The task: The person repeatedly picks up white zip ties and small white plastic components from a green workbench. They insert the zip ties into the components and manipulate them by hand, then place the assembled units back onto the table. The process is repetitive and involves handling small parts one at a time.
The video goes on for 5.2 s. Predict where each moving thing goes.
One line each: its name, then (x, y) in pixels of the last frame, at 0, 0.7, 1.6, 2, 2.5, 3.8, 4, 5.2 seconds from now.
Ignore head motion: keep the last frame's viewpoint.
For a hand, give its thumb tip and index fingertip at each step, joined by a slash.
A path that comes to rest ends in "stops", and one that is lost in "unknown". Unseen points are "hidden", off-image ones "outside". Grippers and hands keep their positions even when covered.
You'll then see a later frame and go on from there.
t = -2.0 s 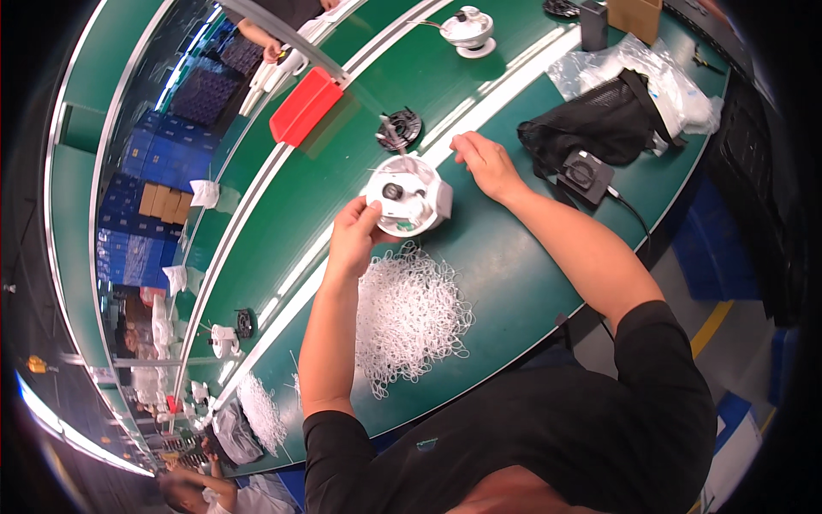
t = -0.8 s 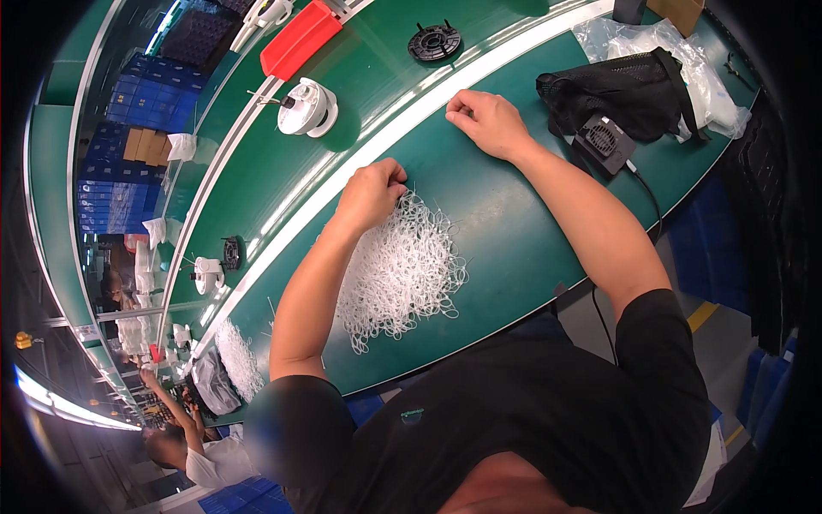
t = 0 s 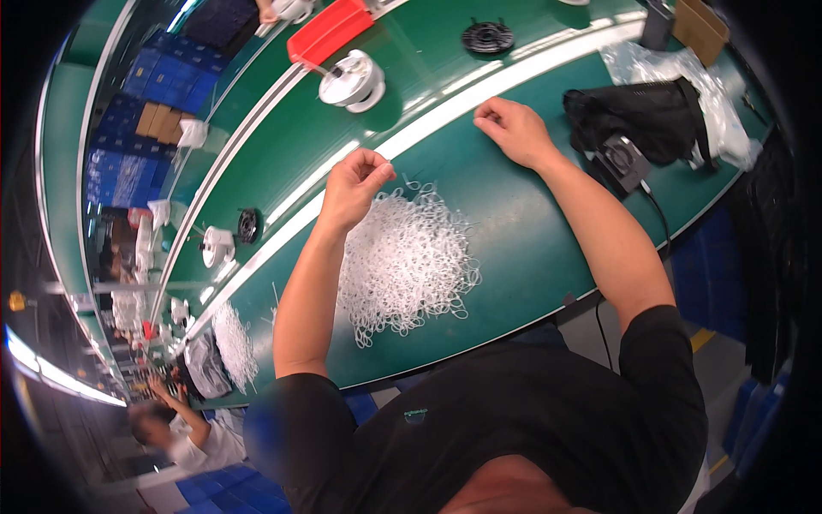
white round plastic housing: (217, 247) (219, 236) (381, 135) (570, 157) (579, 157) (555, 162) (544, 161) (523, 165)
looped white zip tie: (394, 177) hidden hidden hidden (442, 107) (462, 111) (468, 121) (464, 127)
left hand: (392, 168)/(391, 166) (215, 250)/(230, 251) (352, 155)/(364, 151) (456, 161)/(463, 169) (431, 115)/(430, 107) (465, 122)/(463, 119) (468, 129)/(466, 125) (452, 130)/(444, 127)
right hand: (483, 122)/(486, 118) (494, 121)/(497, 118) (462, 117)/(458, 109) (493, 98)/(485, 97) (482, 116)/(475, 111) (478, 120)/(470, 114) (482, 111)/(478, 110) (490, 138)/(492, 133)

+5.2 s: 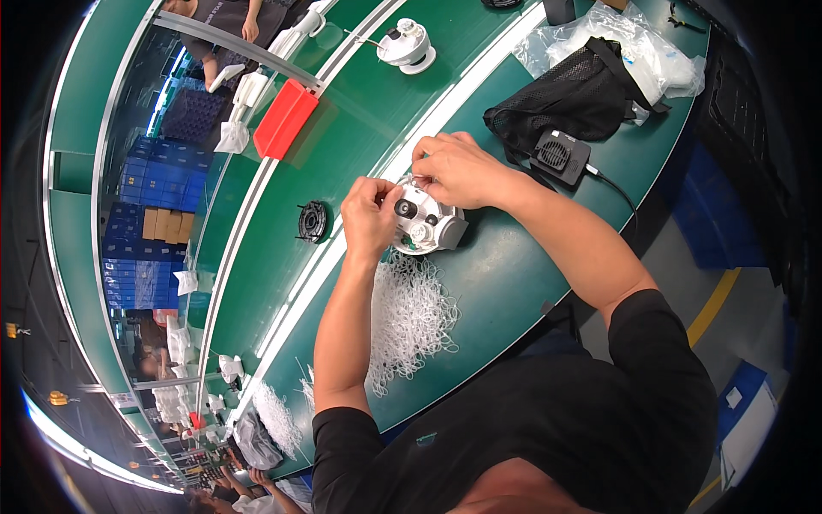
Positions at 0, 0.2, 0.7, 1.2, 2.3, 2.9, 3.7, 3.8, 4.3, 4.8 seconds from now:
white round plastic housing: (428, 218) (425, 215) (364, 140) (338, 122) stops
white round plastic housing: (231, 369) (231, 369) (231, 369) (231, 369) (231, 369) (231, 369) (200, 356) (194, 347) (369, 235) (410, 221)
looped white zip tie: hidden hidden hidden (382, 245) (333, 274) (273, 363) hidden hidden hidden hidden
left hand: (396, 190)/(388, 190) (393, 200)/(384, 196) (345, 160)/(354, 160) (379, 229)/(372, 224) (326, 269)/(327, 271) (262, 370)/(268, 363) (244, 338)/(246, 333) (245, 326)/(247, 319) (358, 256)/(368, 241) (389, 243)/(399, 233)
right hand: (427, 187)/(428, 181) (410, 157)/(412, 147) (419, 150)/(426, 148) (420, 174)/(421, 166) (434, 166)/(434, 161) (440, 158)/(442, 155) (435, 169)/(433, 159) (425, 170)/(421, 159) (397, 218)/(377, 187) (402, 171)/(401, 170)

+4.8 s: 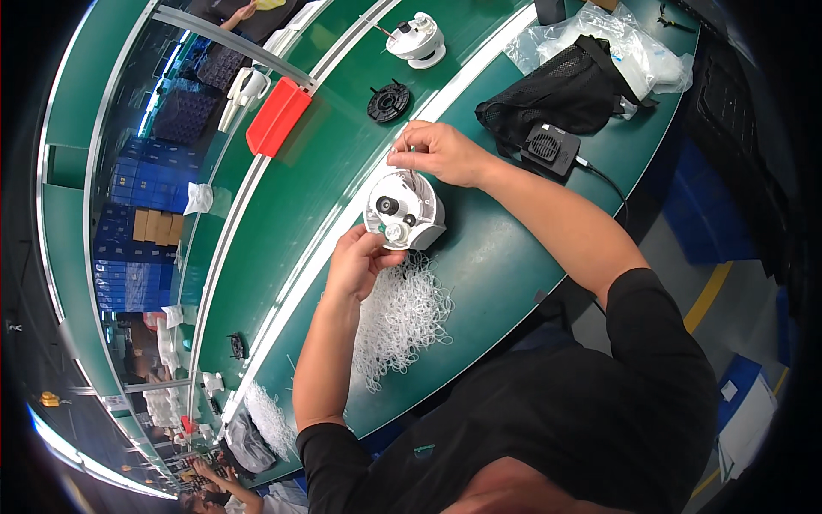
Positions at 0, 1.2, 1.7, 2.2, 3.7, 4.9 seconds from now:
white round plastic housing: (403, 209) (428, 200) (429, 199) (427, 204) (420, 211) (312, 153)
looped white zip tie: hidden (358, 173) (388, 169) (396, 172) (396, 183) hidden
left hand: (381, 236)/(391, 226) (355, 179)/(352, 172) (383, 171)/(382, 168) (400, 175)/(396, 178) (388, 188)/(386, 187) (331, 191)/(332, 194)
right hand: (396, 162)/(395, 162) (403, 167)/(400, 162) (404, 170)/(401, 165) (402, 173)/(399, 167) (415, 183)/(419, 174) (407, 156)/(411, 157)

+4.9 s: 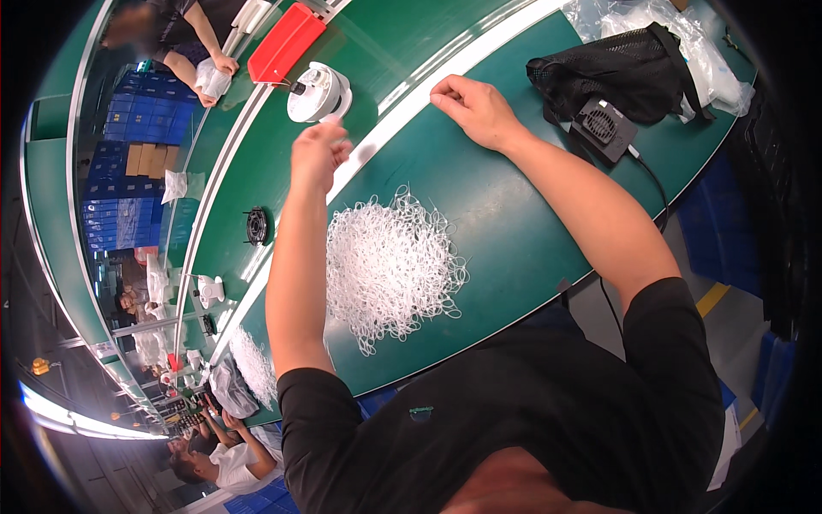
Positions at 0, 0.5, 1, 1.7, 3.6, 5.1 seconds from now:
white round plastic housing: (209, 290) (209, 290) (209, 290) (209, 290) (450, 162) (453, 157)
looped white zip tie: hidden (407, 185) (379, 183) hidden hidden (414, 104)
left hand: (340, 125)/(340, 129) (403, 185)/(395, 178) (377, 184)/(371, 183) (215, 295)/(229, 291) (414, 178)/(421, 174) (413, 110)/(408, 99)
right hand: (437, 98)/(439, 99) (439, 109)/(442, 107) (455, 102)/(457, 100) (463, 98)/(463, 96) (425, 88)/(425, 103) (430, 110)/(423, 105)

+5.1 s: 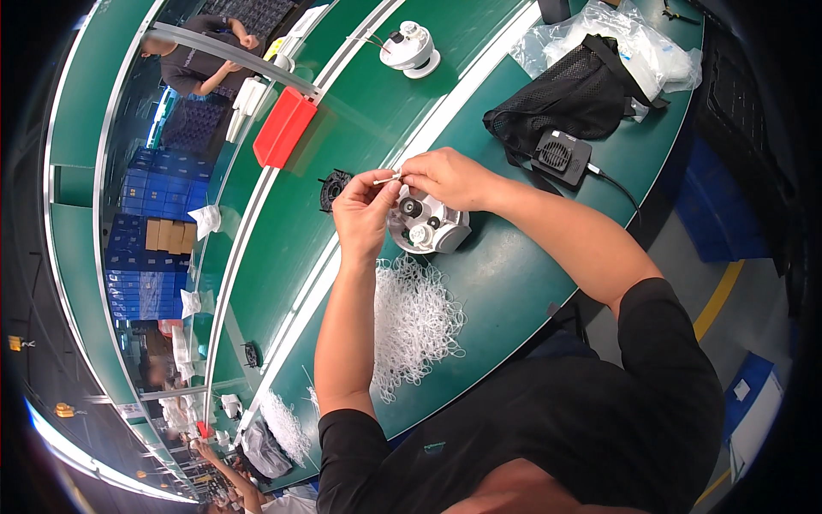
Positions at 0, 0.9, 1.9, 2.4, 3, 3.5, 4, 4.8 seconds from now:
white round plastic housing: (428, 218) (430, 213) (426, 219) (348, 183) (278, 241) stops
looped white zip tie: (394, 177) (408, 191) hidden hidden hidden hidden hidden hidden
bunch of straight white zip ties: (341, 401) (341, 401) (341, 401) (341, 401) (341, 401) (341, 401) (331, 403) (322, 403)
left hand: (395, 183)/(390, 173) (407, 200)/(407, 192) (393, 196)/(384, 189) (326, 206)/(338, 203) (276, 268)/(285, 265) (322, 405)/(321, 407) (377, 404)/(329, 412) (320, 387)/(311, 391)
right hand: (408, 181)/(403, 177) (413, 148)/(414, 164) (413, 167)/(417, 157) (417, 153)/(425, 154) (427, 162)/(432, 159) (441, 148)/(445, 141) (443, 146)/(446, 137) (439, 154)/(441, 145)

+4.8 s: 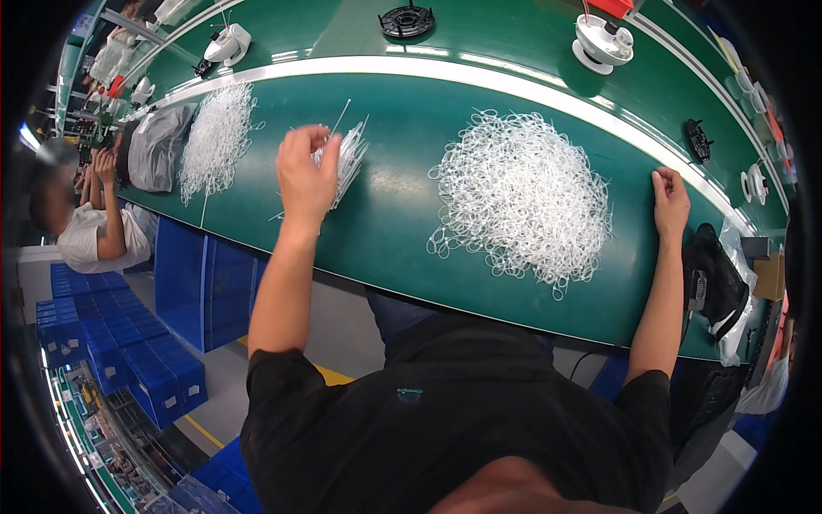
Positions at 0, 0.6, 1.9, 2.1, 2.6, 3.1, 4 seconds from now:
white zip tie: (340, 117) hidden (506, 167) (501, 165) (481, 166) (495, 164) hidden
left hand: (346, 142)/(325, 134) (345, 88)/(340, 90) (519, 168)/(516, 160) (519, 171)/(517, 166) (509, 160)/(508, 154) (516, 173)/(516, 165) (433, 124)/(420, 120)
right hand: (657, 174)/(660, 172) (654, 173)/(657, 173) (545, 177)/(552, 163) (545, 179)/(552, 164) (539, 182)/(535, 180) (542, 181)/(542, 176) (531, 187)/(536, 179)

